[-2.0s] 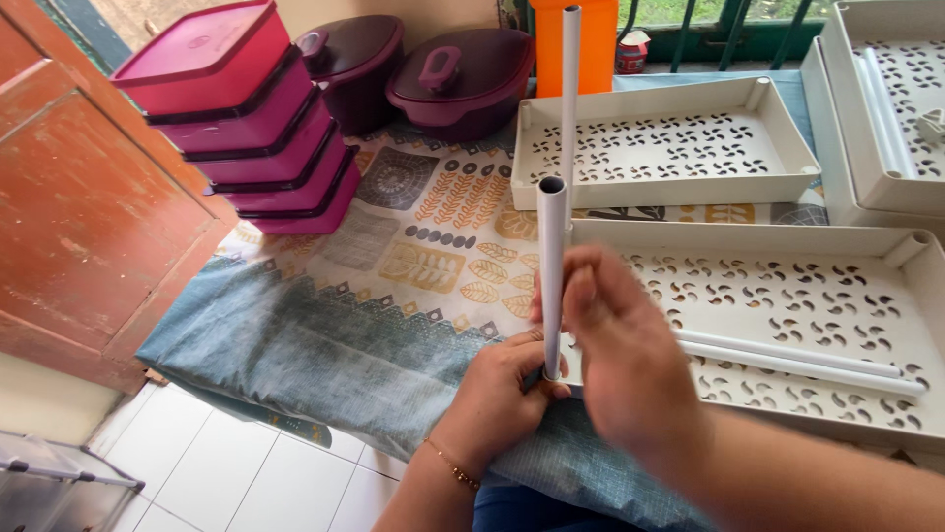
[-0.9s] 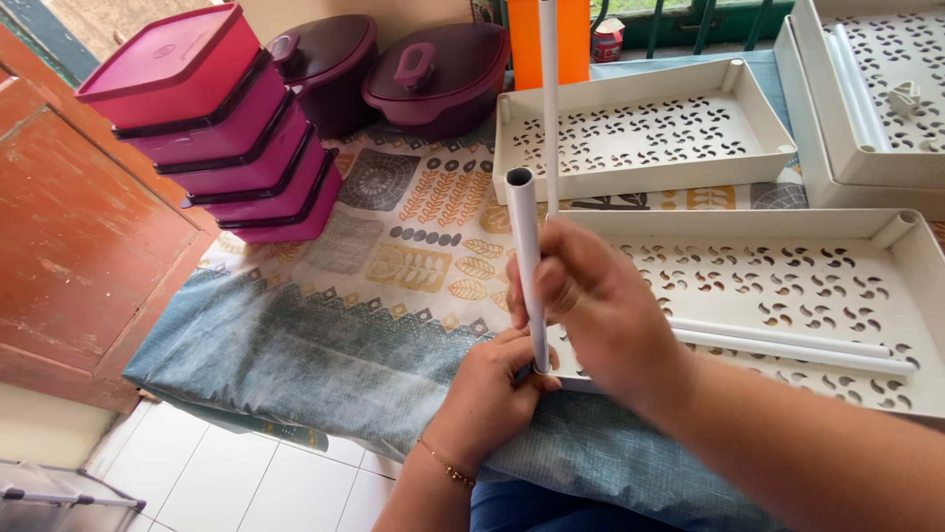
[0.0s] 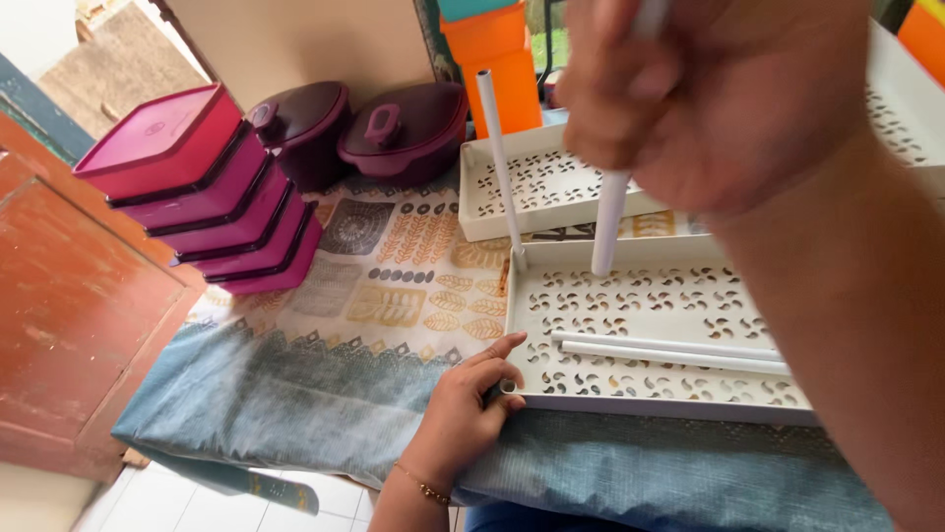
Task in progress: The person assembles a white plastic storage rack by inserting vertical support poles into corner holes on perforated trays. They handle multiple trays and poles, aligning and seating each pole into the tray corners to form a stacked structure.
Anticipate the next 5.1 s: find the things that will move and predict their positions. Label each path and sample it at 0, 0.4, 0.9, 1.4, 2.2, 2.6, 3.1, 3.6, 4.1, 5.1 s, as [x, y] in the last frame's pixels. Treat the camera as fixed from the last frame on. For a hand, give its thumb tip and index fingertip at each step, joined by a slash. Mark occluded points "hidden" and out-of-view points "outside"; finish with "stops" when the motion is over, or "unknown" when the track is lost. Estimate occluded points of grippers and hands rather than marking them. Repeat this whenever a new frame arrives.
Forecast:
white support pole: [628, 118] [627, 279] [633, 332] stops
white support pole: [501, 163] [501, 163] [501, 163] [488, 153] [478, 142] [474, 142] [482, 140] [483, 141] [479, 141] [545, 41]
left hand: [518, 403]/[512, 386] [516, 399]/[514, 383] [480, 296]/[467, 277] [524, 253]/[514, 234] [520, 249]/[523, 236] [519, 249]/[523, 236] [520, 248]/[524, 236] [519, 249]/[523, 236] [516, 249]/[520, 235] [513, 249]/[517, 228]
right hand: outside/[655, 54] [613, 281]/[620, 284] [616, 160]/[613, 165] [490, 158]/[496, 155] [490, 97]/[486, 129] [493, 114]/[485, 126] [487, 118]/[479, 125] [482, 127]/[480, 123] [481, 126]/[480, 121] outside

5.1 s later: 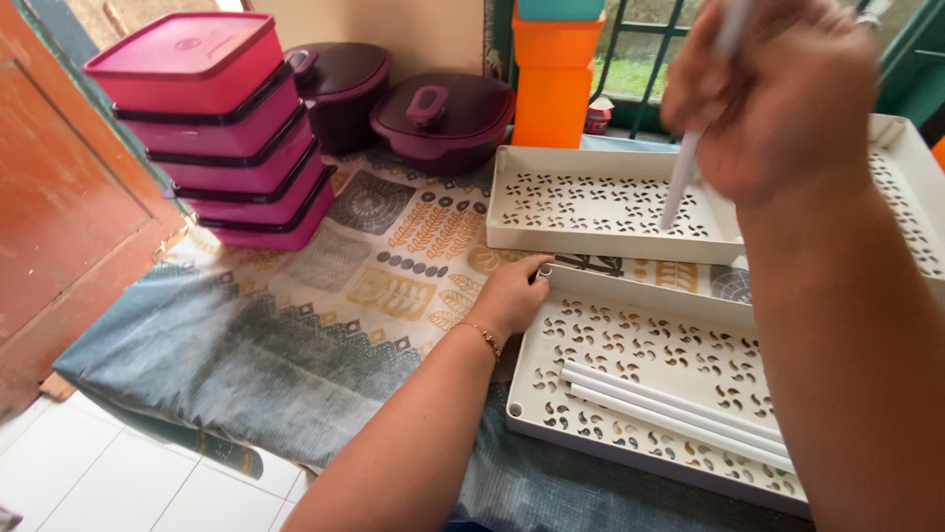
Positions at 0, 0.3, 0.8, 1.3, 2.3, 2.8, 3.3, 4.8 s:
white support pole: [704, 96] [654, 280] [697, 406] hidden hidden hidden hidden hidden
white perforated tray: [694, 377] [694, 377] [694, 377] [660, 391] [656, 412] [643, 346] [440, 258] [362, 304]
white perforated tray: [617, 204] [617, 204] [617, 204] [617, 204] [628, 224] [407, 284] [365, 411] [397, 355]
left hand: [544, 279]/[550, 258] [546, 286]/[551, 263] [557, 272]/[549, 256] [477, 399]/[468, 337] [522, 267]/[520, 269] [373, 357]/[373, 361] [335, 433]/[322, 425] [365, 484]/[293, 461]
right hand: [729, 38]/[715, 54] [642, 278]/[643, 285] [711, 389]/[700, 341] outside/[766, 493] outside/[786, 522] [804, 479]/[812, 465] [583, 284]/[591, 263] [498, 279]/[492, 229]

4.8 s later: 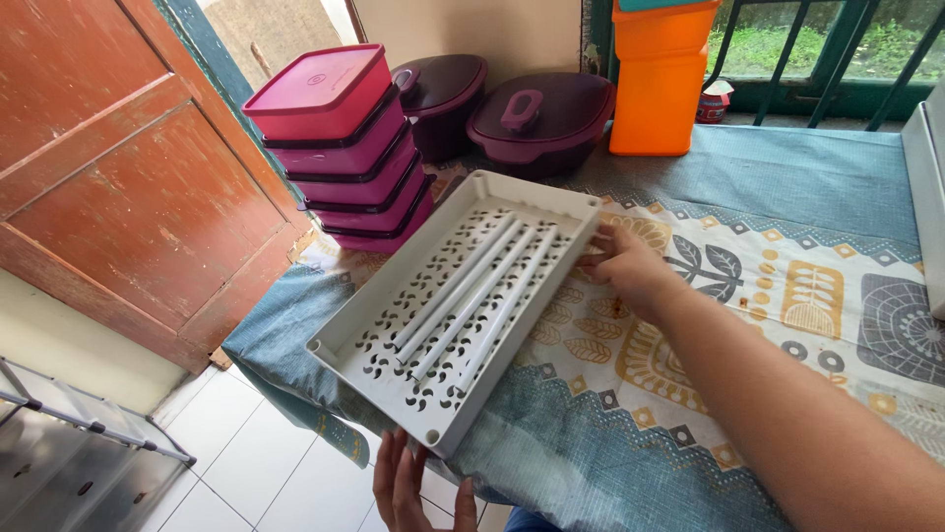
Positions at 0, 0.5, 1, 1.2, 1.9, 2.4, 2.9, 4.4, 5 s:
white perforated tray: [461, 303] [436, 299] [429, 280] stops
white perforated tray: [495, 355] [495, 352] [562, 297] stops
white perforated tray: [938, 155] [938, 155] [938, 155] outside outside outside outside [838, 265] [842, 255]
white perforated tray: [926, 222] [926, 222] [926, 222] [926, 222] outside outside outside outside outside
left hand: [463, 472]/[402, 443] [451, 452]/[372, 410] unknown
right hand: [596, 282]/[589, 231] [657, 325]/[662, 269] outside outside outside outside outside outside outside

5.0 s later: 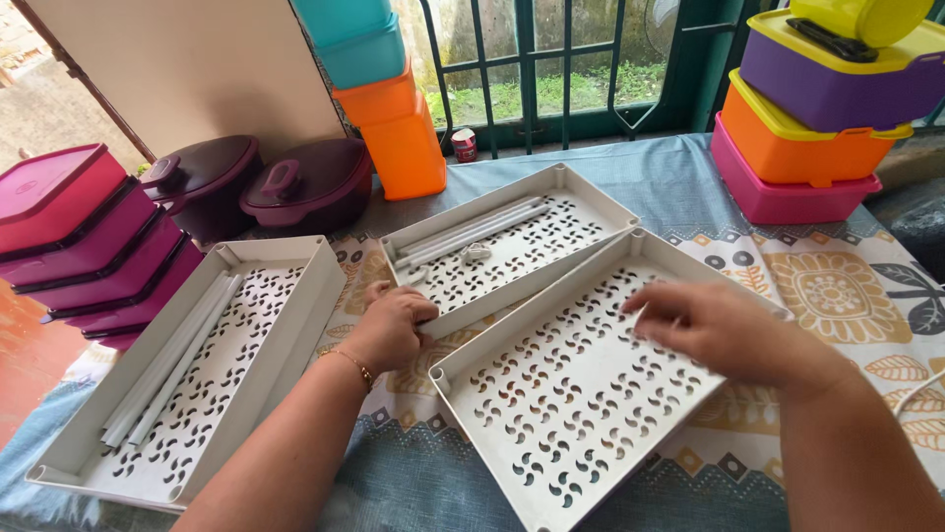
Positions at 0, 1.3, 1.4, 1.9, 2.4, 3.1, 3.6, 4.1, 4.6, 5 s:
white perforated tray: [506, 245] [517, 231] [519, 231] [535, 239] [545, 236] stops
white perforated tray: [598, 377] [544, 380] [547, 382] [558, 382] [547, 372] stops
bunch of white poles: [472, 232] [472, 232] [472, 232] [472, 232] [472, 232] [542, 192] [544, 194] [583, 93] [483, 248] [497, 269]
left hand: [427, 339]/[433, 326] [469, 290]/[478, 278] [472, 290]/[489, 279] [449, 288]/[473, 285] [462, 285]/[482, 282] [545, 228]/[563, 205] [559, 219]/[566, 211] [572, 141]/[580, 115] [556, 280]/[563, 264] [573, 330]/[584, 312]
right hand: [642, 343]/[630, 326] [664, 306]/[664, 270] [670, 306]/[665, 258] [695, 311]/[676, 248] [693, 314]/[665, 264] [668, 284]/[684, 259] [667, 281]/[680, 258] [663, 280]/[677, 256] [664, 277]/[678, 249] [664, 291]/[674, 261]

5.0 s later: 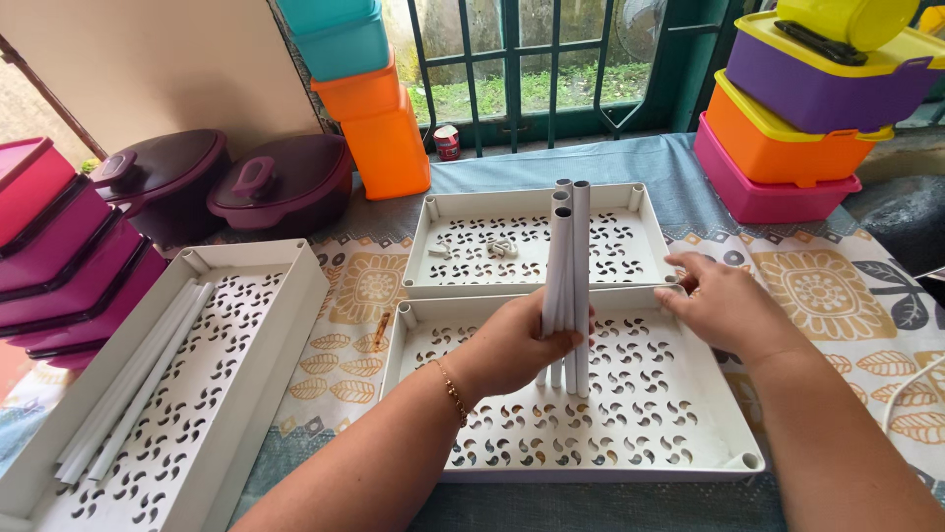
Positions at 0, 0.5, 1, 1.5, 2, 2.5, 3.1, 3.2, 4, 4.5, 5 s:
bunch of white poles: [565, 288] [532, 285] [539, 278] [577, 287] [636, 444] [643, 474] [655, 468] [657, 471] [652, 475] [652, 476] [640, 476]
white support pole: hidden hidden hidden [608, 301] [840, 192] [843, 186] [812, 185] [811, 186] [789, 184] [771, 186] [784, 186]
left hand: [582, 338]/[591, 318] [574, 347]/[576, 330] [581, 332]/[584, 318] [596, 338]/[603, 317] [618, 452]/[618, 445] [618, 497]/[617, 494] [624, 505]/[619, 490] [622, 507]/[619, 492] [623, 508]/[623, 495] [620, 496]/[627, 489] [619, 492]/[631, 490]
right hand: [664, 293]/[671, 262] [663, 298]/[669, 266] [659, 289]/[669, 253] [601, 326]/[597, 309] [781, 215]/[786, 202] [791, 207]/[779, 213] [771, 208]/[760, 212] [771, 206]/[760, 211] [745, 218]/[743, 221] [741, 220]/[729, 224] [784, 219]/[743, 241]

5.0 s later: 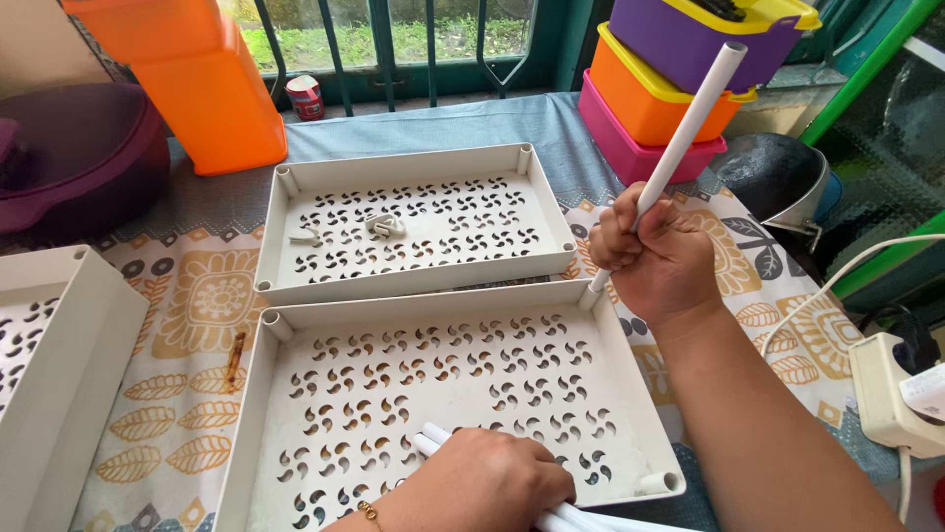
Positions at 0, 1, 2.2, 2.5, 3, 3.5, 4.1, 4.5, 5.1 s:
white perforated tray: [446, 411] [446, 411] [446, 411] [446, 411] [437, 360] [378, 355] [370, 349] [364, 348] [360, 361]
bunch of white poles: [558, 511] [573, 513] [446, 409] [443, 414] [310, 399] stops
white support pole: [664, 168] [650, 164] [644, 165] [649, 167] [659, 168] [609, 221] [615, 219] [610, 216] [575, 211]
left hand: [532, 513]/[543, 507] [535, 530]/[535, 511] [443, 407]/[446, 408] [436, 420]/[446, 402] [500, 466]/[503, 470] [376, 468]/[400, 459] [513, 440]/[504, 432] [518, 439]/[503, 432] [538, 394]/[508, 376]
right hand: [666, 203]/[629, 226] [607, 214]/[609, 214] [619, 211]/[600, 220] [616, 212]/[602, 221] [624, 207]/[611, 220] [601, 274]/[566, 276] [591, 247]/[573, 264] [612, 249]/[578, 269] [557, 316]/[525, 269]

